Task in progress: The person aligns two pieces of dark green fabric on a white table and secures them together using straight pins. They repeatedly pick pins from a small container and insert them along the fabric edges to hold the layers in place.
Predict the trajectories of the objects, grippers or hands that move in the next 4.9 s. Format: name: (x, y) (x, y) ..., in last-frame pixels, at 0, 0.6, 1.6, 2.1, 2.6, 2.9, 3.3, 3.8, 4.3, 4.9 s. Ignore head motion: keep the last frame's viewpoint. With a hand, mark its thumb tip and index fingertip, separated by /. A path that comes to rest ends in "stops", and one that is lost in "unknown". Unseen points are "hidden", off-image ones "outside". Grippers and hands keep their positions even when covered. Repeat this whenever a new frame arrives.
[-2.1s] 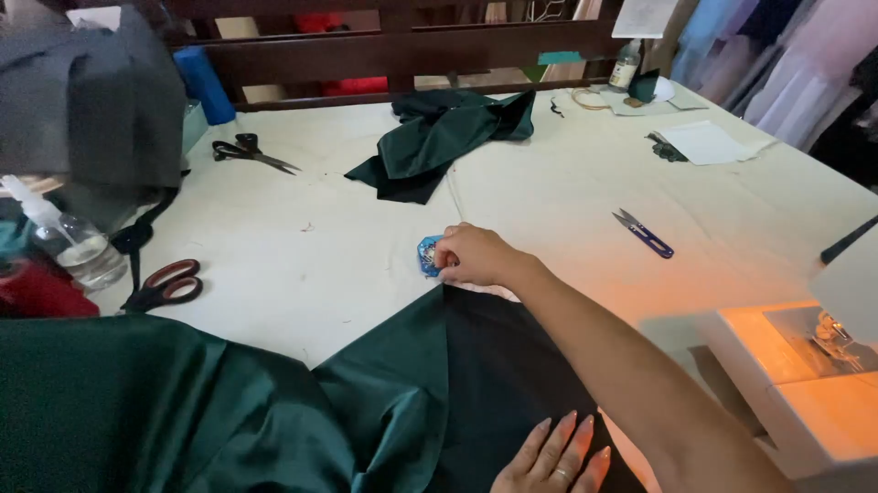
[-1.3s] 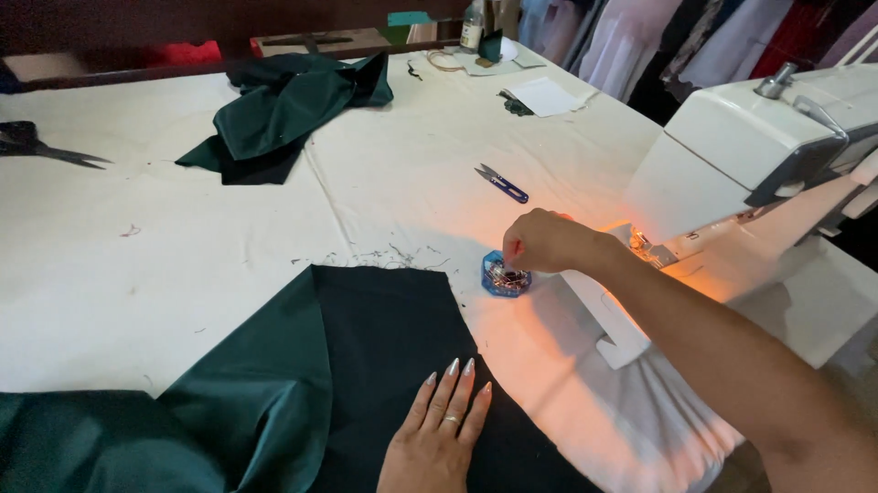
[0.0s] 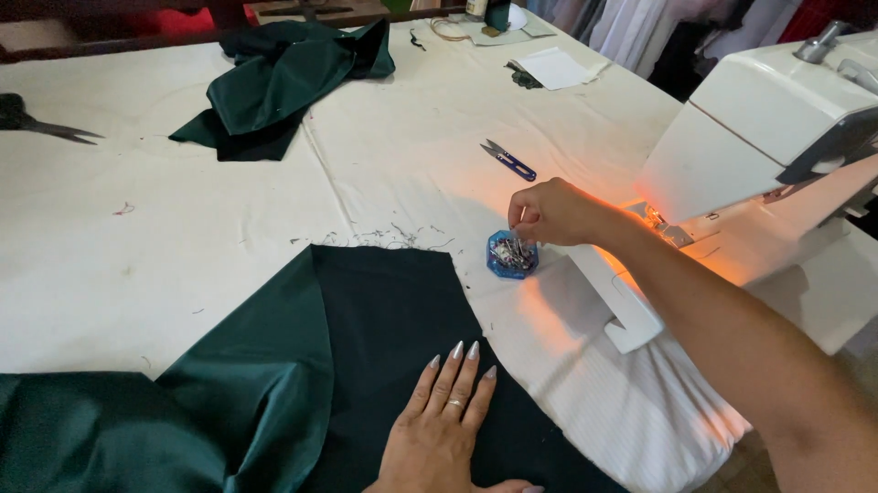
straight pin: hidden (510, 228) (540, 353) (541, 366) (543, 378) (543, 385) (520, 370) (518, 346) (511, 353) (508, 355)
left hand: (534, 488)/(495, 371) (536, 490)/(495, 372) (536, 488)/(501, 362) (476, 437)/(505, 372) (483, 435)/(510, 366) (482, 433)/(509, 366) (523, 473)/(502, 363) (536, 484)/(506, 361) stops
right hand: (517, 233)/(519, 234) (510, 226)/(519, 223) (552, 361)/(552, 357) (553, 482)/(540, 477) (597, 486)/(583, 477) (558, 393)/(556, 394) (533, 380)/(529, 378) (531, 356)/(529, 354) (525, 362)/(522, 359) (521, 364)/(517, 361)

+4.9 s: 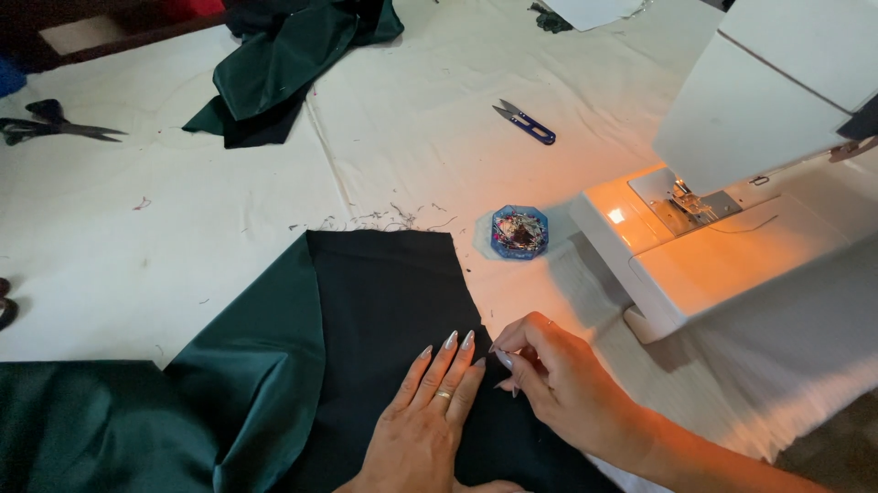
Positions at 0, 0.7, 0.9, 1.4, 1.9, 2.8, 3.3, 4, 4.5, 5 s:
straight pin: (492, 351) (490, 357) (488, 354) (491, 359) (494, 364) (490, 375) (492, 372) (482, 360) (476, 352) (476, 352)
left hand: (520, 482)/(484, 359) (471, 379)/(456, 334) (475, 359)/(456, 334) (482, 345)/(471, 353) (481, 353)/(474, 355) (489, 358)/(486, 362) (483, 341)/(482, 339) (478, 344)/(482, 331) (463, 325)/(443, 338) (410, 381)/(408, 383)
right hand: (507, 360)/(502, 358) (504, 368)/(500, 370) (505, 370)/(497, 372) (501, 378)/(500, 376) (492, 388)/(501, 388) (497, 392)/(509, 394) (496, 391)/(507, 392) (489, 388)/(496, 389) (516, 326)/(517, 317) (525, 204)/(531, 211)

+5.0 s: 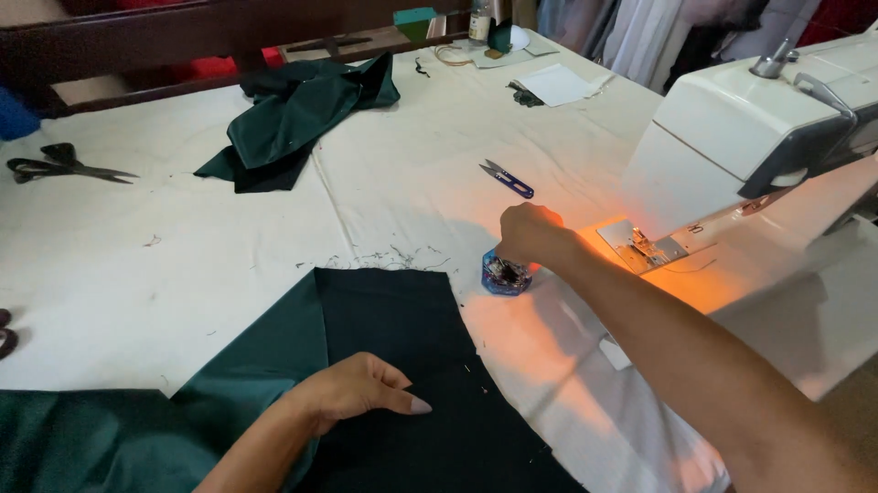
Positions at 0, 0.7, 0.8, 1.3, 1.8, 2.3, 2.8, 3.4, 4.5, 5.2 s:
large dark green satin fabric: (325, 388) (323, 389) (323, 390) (333, 387) (352, 376) (341, 383) (328, 394) (324, 395) (322, 395) (324, 386)
straight pin: hidden (501, 230) (500, 227) (538, 332) (585, 413) (557, 434) (460, 398) (444, 412) (445, 413) (449, 424)
left hand: (422, 403)/(420, 405) (421, 403)/(420, 407) (421, 404)/(424, 407) (445, 399)/(440, 379) (469, 384)/(481, 372) (452, 392)/(448, 382) (411, 414)/(408, 409) (430, 397)/(430, 385) (434, 391)/(427, 386) (437, 390)/(436, 373)
right hand: (515, 249)/(521, 255) (494, 230)/(505, 232) (497, 227)/(507, 233) (545, 348)/(551, 345) (596, 449)/(581, 447) (585, 449)/(556, 442) (485, 420)/(457, 426) (464, 425)/(441, 437) (461, 428)/(435, 433) (457, 442)/(454, 435)

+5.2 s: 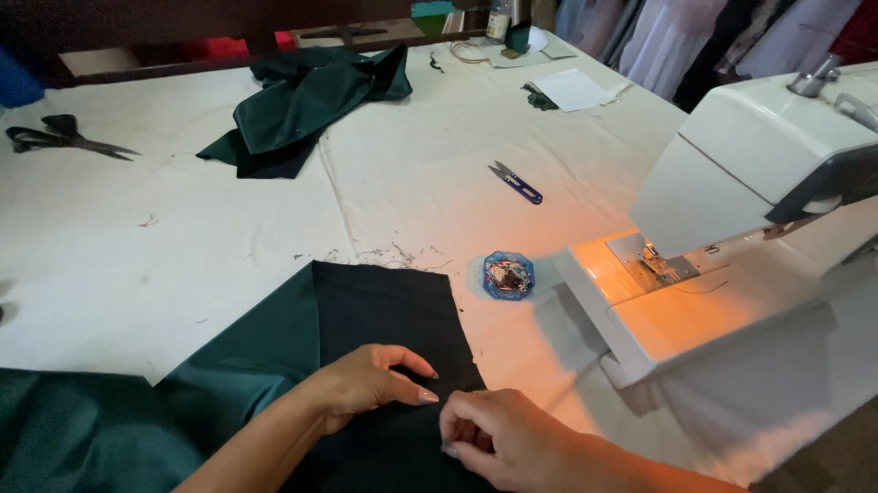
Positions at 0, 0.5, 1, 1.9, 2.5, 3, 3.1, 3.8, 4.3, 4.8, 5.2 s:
straight pin: (443, 433) (438, 423) (433, 410) stops
left hand: (434, 396)/(433, 378) (431, 395)/(433, 377) (426, 378)/(426, 373) (348, 439)/(350, 434) (345, 436)/(344, 434) stops
right hand: (451, 452)/(448, 445) (450, 444)/(449, 434) (447, 434)/(445, 411) (498, 273)/(493, 273) (498, 280)/(494, 279) (499, 263)/(503, 263) (505, 261)/(500, 259) (503, 264)/(508, 267) (511, 257)/(502, 256) (506, 255)/(497, 252) (460, 261)/(453, 255)

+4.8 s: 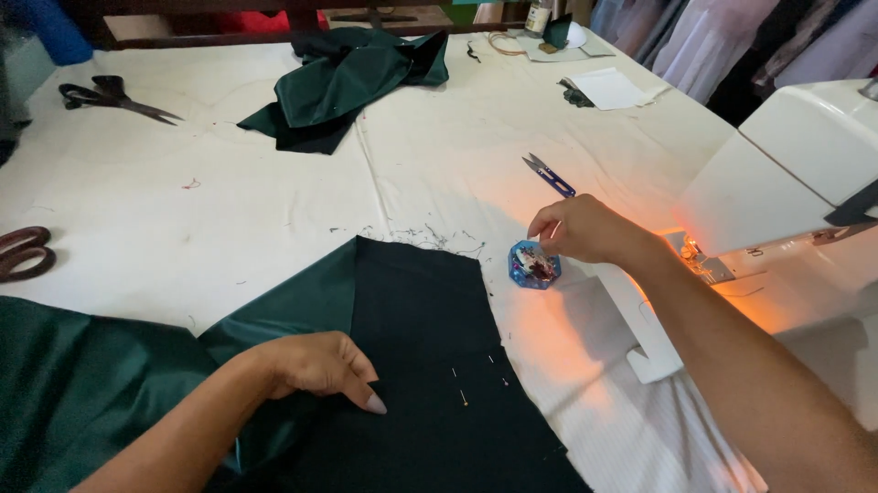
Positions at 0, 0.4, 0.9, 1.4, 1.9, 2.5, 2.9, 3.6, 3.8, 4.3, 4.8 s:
straight pin: hidden hidden hidden (476, 242) (427, 326) (480, 326) (427, 397) (418, 406) (417, 407) stops
left hand: (377, 403)/(381, 400) (376, 404)/(378, 401) (375, 406)/(376, 401) (375, 404)/(375, 402) (376, 404)/(373, 397) (390, 407)/(388, 398) (406, 401)/(408, 394) (403, 401)/(409, 391) (405, 401)/(413, 388) (403, 401)/(414, 390) (407, 396)/(415, 380)
right hand: (541, 243)/(532, 240) (492, 247)/(486, 240) (496, 250)/(482, 239) (490, 248)/(488, 248) (439, 315)/(429, 319) (494, 355)/(477, 346) (444, 404)/(425, 412) (430, 422)/(411, 430) (431, 422)/(413, 430) (427, 411)/(413, 414) (417, 432)/(406, 430)

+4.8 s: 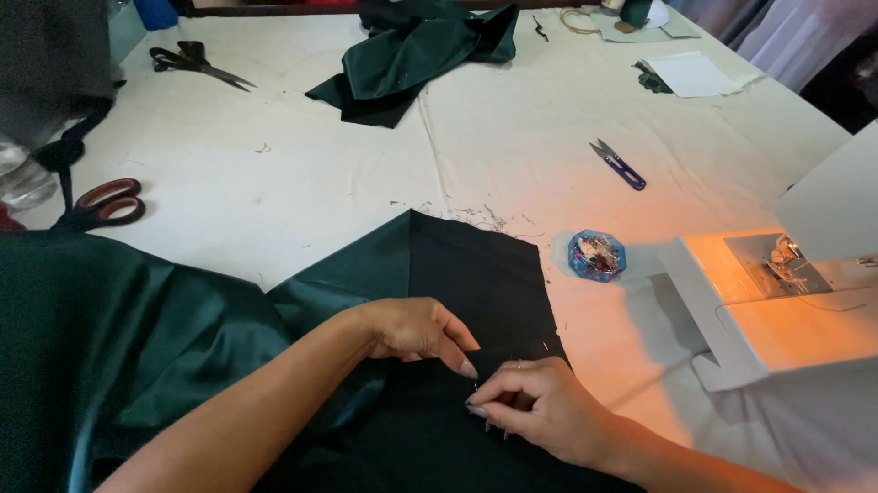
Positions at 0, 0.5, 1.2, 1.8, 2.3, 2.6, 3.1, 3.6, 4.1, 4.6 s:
large dark green satin fabric: (406, 340) (408, 337) (408, 336) (411, 334) (412, 336) (413, 333) (409, 334) (415, 351) (409, 358) (398, 352)
straight pin: (475, 390) (474, 400) (478, 397) (482, 397) (480, 395) (478, 386) (476, 370) hidden hidden hidden
left hand: (470, 373)/(477, 359) (473, 362)/(479, 349) (472, 364)/(477, 350) (474, 360)/(482, 342) (474, 362)/(481, 344) (479, 343)/(477, 344) (390, 398)/(384, 380) (442, 464)/(458, 413) outside/(435, 482) (434, 469)/(456, 421)
right hand: (479, 409)/(467, 406) (480, 417)/(464, 407) (479, 411)/(490, 401) (479, 414)/(495, 406) (482, 403)/(494, 392) (495, 381)/(519, 368) (543, 362)/(539, 336) (571, 444)/(588, 424) (556, 307)/(550, 301) (526, 250)/(534, 250)

